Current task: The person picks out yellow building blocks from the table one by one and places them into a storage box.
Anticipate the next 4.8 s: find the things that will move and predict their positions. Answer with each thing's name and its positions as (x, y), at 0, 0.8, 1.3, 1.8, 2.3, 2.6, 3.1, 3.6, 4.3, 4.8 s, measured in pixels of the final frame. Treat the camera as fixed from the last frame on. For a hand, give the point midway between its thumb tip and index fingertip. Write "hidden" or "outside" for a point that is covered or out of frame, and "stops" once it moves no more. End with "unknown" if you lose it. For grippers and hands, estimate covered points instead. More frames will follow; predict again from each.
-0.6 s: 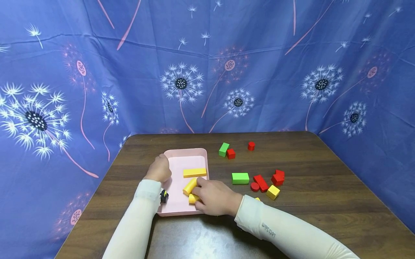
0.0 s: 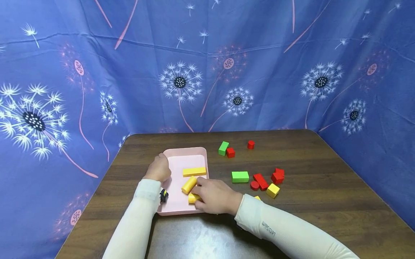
right hand: (199, 202) (199, 202) (198, 201) (199, 199) (214, 183) (229, 175) (236, 176) (242, 196) (251, 208) (253, 208)

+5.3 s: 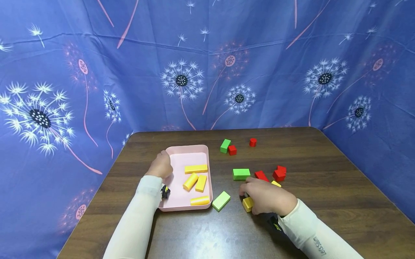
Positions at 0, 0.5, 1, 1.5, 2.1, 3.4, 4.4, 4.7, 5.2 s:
yellow cube block: (248, 204) (247, 204) (245, 202) (242, 199) (241, 195) (235, 188) (224, 182) (219, 183) (211, 183)
right hand: (254, 206) (253, 206) (251, 205) (250, 203) (248, 200) (241, 194) (230, 188) (225, 190) (217, 191)

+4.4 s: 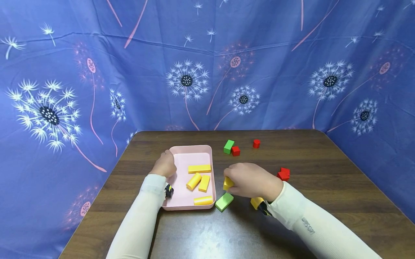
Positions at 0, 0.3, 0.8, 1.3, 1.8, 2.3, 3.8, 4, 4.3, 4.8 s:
yellow cube block: (228, 183) (224, 183) (216, 183) (210, 181) (204, 181) (198, 184) (189, 190) stops
right hand: (234, 189) (229, 190) (221, 191) (216, 189) (210, 189) (204, 192) (194, 197) stops

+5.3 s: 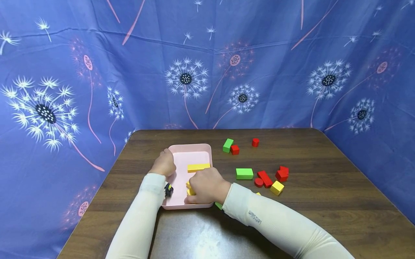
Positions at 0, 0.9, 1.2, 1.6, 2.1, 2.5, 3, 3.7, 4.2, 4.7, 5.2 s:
right hand: (197, 199) (202, 195) (207, 191) (217, 188) (227, 187) (234, 188) (245, 191) (254, 197) (257, 202) (258, 205) (258, 208)

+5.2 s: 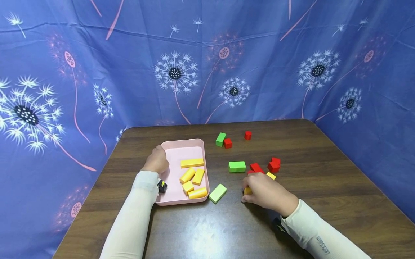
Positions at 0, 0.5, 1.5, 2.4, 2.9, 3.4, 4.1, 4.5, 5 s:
yellow cube block: (248, 191) (248, 191) (247, 191) (248, 191) (247, 190) (229, 175) (202, 163) (187, 169) (181, 173)
right hand: (250, 200) (250, 200) (248, 199) (248, 200) (248, 199) (230, 182) (204, 169) (190, 173) (185, 177)

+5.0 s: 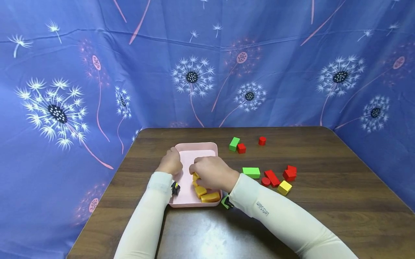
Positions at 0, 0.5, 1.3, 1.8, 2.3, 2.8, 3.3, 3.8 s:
yellow cube block: (196, 176) (192, 180) (188, 183) (186, 188) (186, 188) (187, 190) stops
right hand: (198, 180) (196, 182) (192, 184) (188, 188) (191, 191) stops

